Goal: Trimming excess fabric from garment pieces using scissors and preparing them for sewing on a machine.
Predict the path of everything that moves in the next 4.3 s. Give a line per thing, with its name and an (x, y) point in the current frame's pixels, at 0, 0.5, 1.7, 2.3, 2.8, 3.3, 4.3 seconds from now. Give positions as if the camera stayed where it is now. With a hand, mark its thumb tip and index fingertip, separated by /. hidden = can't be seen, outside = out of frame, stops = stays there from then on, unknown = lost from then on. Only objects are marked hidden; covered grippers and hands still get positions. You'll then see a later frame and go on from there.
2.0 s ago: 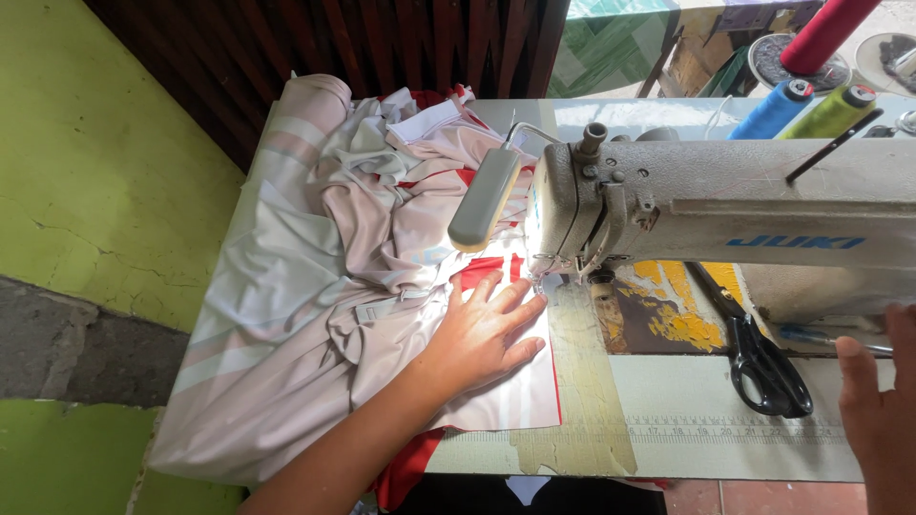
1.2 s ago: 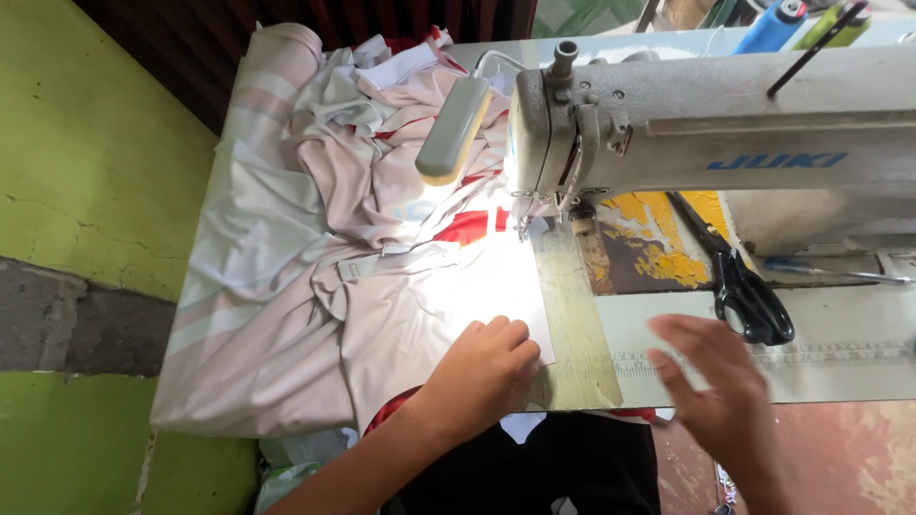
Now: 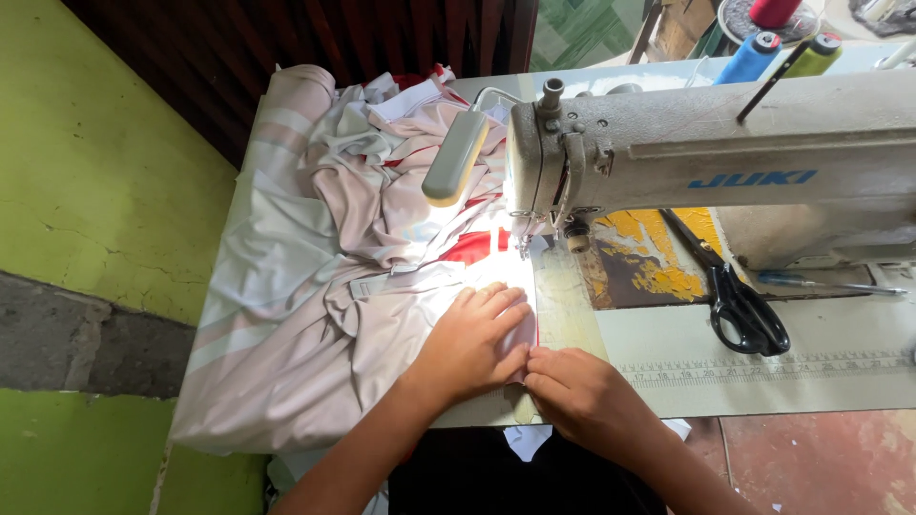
pale pink inside-out jersey: (396, 305) (399, 304) (387, 289) (391, 275) (402, 273) (404, 273) (393, 272)
left hand: (523, 350)/(520, 324) (522, 360)/(522, 314) (513, 336)/(514, 294) (512, 292)/(515, 250) (501, 333)/(525, 309) (499, 298)/(522, 276) (493, 272)/(516, 251)
right hand: (532, 388)/(528, 384) (535, 384)/(538, 391) (527, 356)/(533, 361) (519, 309)/(532, 315) (550, 332)/(540, 316) (554, 293)/(539, 279) (808, 278)/(820, 248)

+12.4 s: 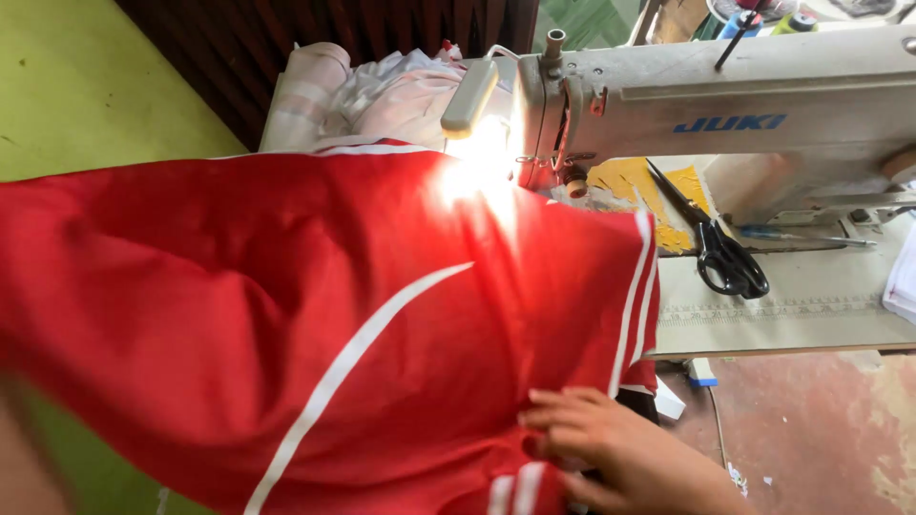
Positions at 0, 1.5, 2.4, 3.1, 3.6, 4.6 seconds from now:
red jersey panel with white stripes: (336, 315) (484, 272) stops
red and pink jersey panel with white placket: hidden (642, 377) (287, 304) (363, 255) (369, 321) (383, 291)
right hand: (559, 459)/(540, 448) (666, 399)/(668, 385) (582, 377)/(576, 393) (510, 362)/(511, 331) (547, 367)/(541, 376) (588, 335)/(585, 340)

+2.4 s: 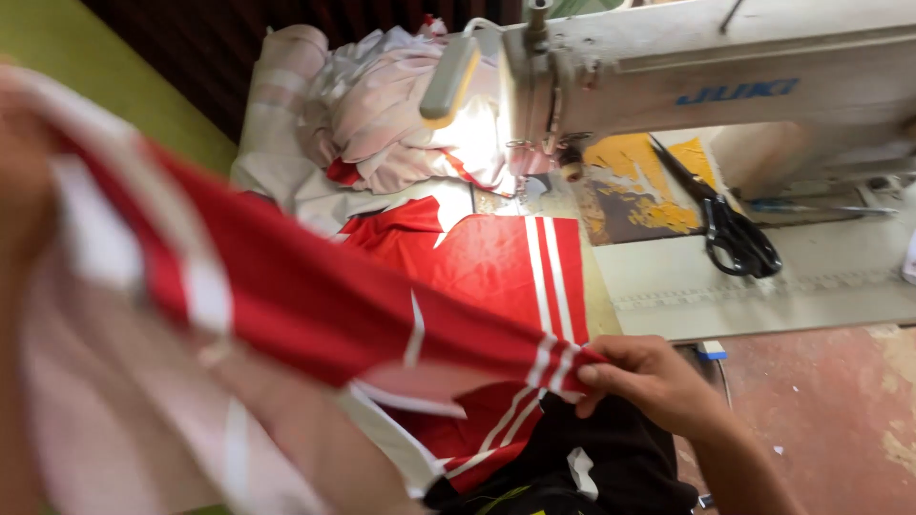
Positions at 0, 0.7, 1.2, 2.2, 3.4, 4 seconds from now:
red jersey panel with white stripes: (472, 272) (472, 272) (472, 272) (472, 272) (399, 213) (382, 212)
red and pink jersey panel with white placket: (272, 315) (344, 262) (362, 322) (373, 293) (376, 310) (369, 300)
right hand: (582, 374)/(577, 389) (506, 363)/(507, 329) (548, 360)/(542, 370) (587, 328)/(585, 333) (562, 358)/(563, 365) (611, 332)/(610, 333)

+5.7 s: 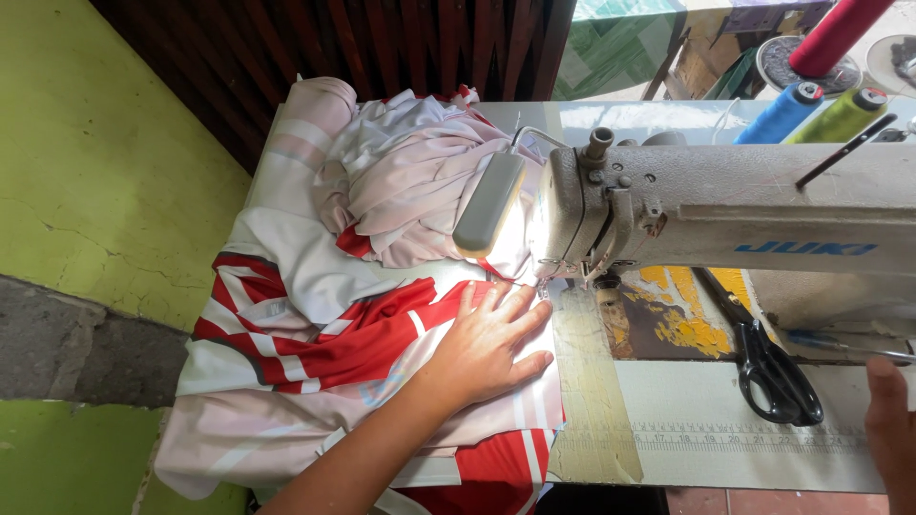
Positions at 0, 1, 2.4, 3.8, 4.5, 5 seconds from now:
red jersey panel with white stripes: (389, 305) (401, 305) (487, 504) (469, 413) (472, 442) (470, 417)
red and pink jersey panel with white placket: (358, 393) (358, 389) (368, 406) (339, 343) (335, 339) (335, 331)
left hand: (549, 356)/(546, 308) (548, 357)/(549, 308) (544, 408)/(536, 387) (530, 344)/(527, 283) (509, 367)/(540, 340) (502, 336)/(534, 316)

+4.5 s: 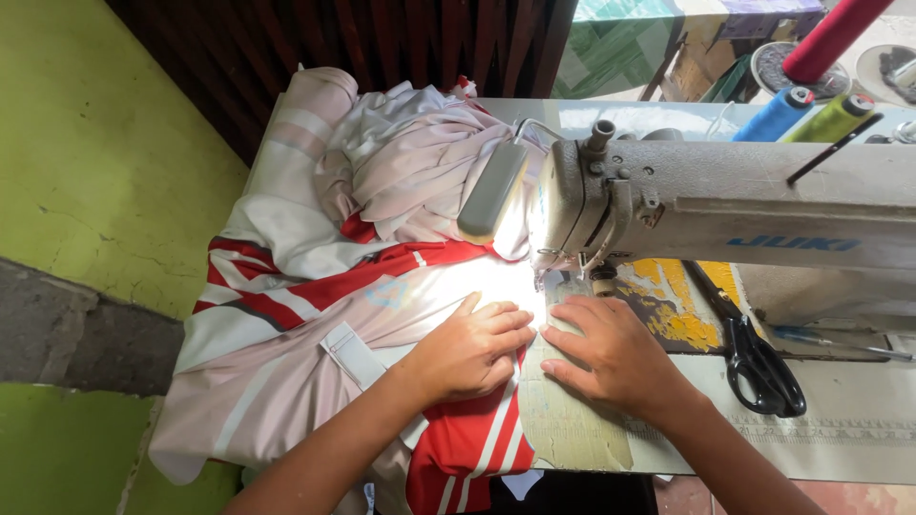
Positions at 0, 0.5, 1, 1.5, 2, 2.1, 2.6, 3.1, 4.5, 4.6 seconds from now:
red jersey panel with white stripes: (469, 429) (468, 406) (462, 396) (464, 398) (466, 415) (471, 412) (484, 396) (512, 384) (508, 321) (508, 321)
red and pink jersey panel with white placket: (336, 326) (336, 319) (338, 305) (337, 308) (333, 319) (331, 321) (320, 348) (352, 372) (386, 356) (385, 357)
left hand: (507, 357)/(538, 332) (500, 327)/(532, 309) (503, 305)/(531, 288) (505, 310)/(532, 292) (506, 309)/(526, 289) (495, 313)/(514, 291) (404, 476)/(427, 468) (525, 493)/(500, 480) (561, 373)/(554, 377) (562, 374)/(554, 376)
right hand: (546, 362)/(544, 334) (574, 316)/(546, 310) (753, 330)/(738, 308) (838, 357)/(853, 337) (526, 474)/(509, 425) (528, 471)/(512, 428) (550, 494)/(540, 450) outside/(508, 469) outside outside

